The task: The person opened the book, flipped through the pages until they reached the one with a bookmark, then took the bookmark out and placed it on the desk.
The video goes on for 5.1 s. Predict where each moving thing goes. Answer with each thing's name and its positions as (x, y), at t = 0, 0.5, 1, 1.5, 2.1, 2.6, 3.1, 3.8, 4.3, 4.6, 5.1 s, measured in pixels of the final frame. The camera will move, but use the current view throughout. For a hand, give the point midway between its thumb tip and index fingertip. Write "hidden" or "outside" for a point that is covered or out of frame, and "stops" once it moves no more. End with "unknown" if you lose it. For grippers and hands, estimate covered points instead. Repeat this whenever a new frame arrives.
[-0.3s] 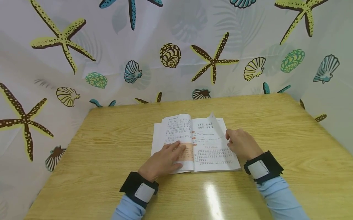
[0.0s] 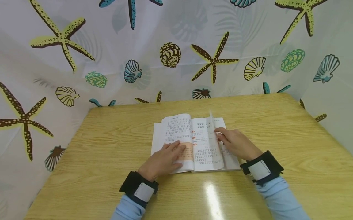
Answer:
left hand: (184, 153) (183, 151) (178, 134) (183, 152) (182, 153) unknown
right hand: (214, 134) (194, 156) (195, 156) (195, 156) (215, 146) (223, 142) (225, 144) (225, 138) unknown

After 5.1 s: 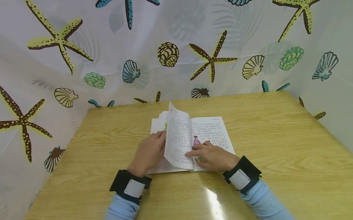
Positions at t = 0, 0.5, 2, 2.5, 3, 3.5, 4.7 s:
left hand: (171, 137) (182, 152) (182, 154) unknown
right hand: (193, 157) (193, 156) (221, 146) (222, 145) (226, 146) (223, 139) (192, 159)

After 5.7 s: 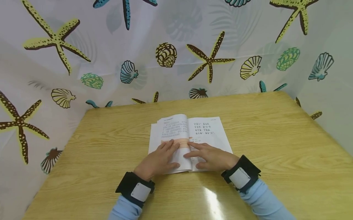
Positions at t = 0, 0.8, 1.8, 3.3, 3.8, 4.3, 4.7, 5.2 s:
right hand: (191, 158) (218, 147) (224, 139) (192, 155) (193, 158) (193, 157) (194, 157) (217, 149)

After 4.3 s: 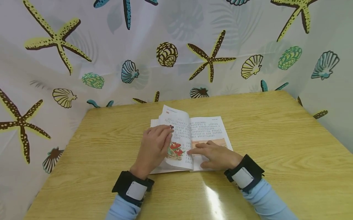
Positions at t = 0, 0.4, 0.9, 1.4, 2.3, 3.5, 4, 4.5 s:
left hand: (174, 133) (185, 154) (185, 154) stops
right hand: (194, 157) (195, 156) (218, 149) (221, 148) (224, 139) (212, 133) (191, 159) (191, 160)

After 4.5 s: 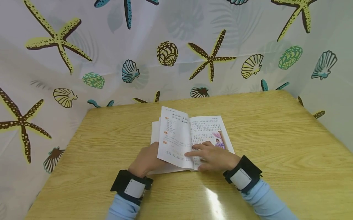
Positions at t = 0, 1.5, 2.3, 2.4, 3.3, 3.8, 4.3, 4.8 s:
right hand: (192, 159) (214, 149) (225, 146) (226, 147) (227, 142) (225, 141) (192, 143) (190, 159)

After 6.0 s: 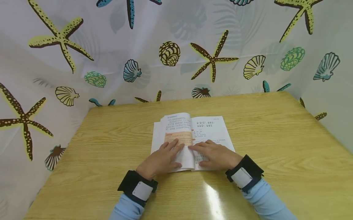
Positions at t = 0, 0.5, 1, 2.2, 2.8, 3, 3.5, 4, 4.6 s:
right hand: (195, 154) (220, 148) (225, 147) (225, 143) (227, 141) (227, 141) (203, 135) (192, 157) (192, 157)

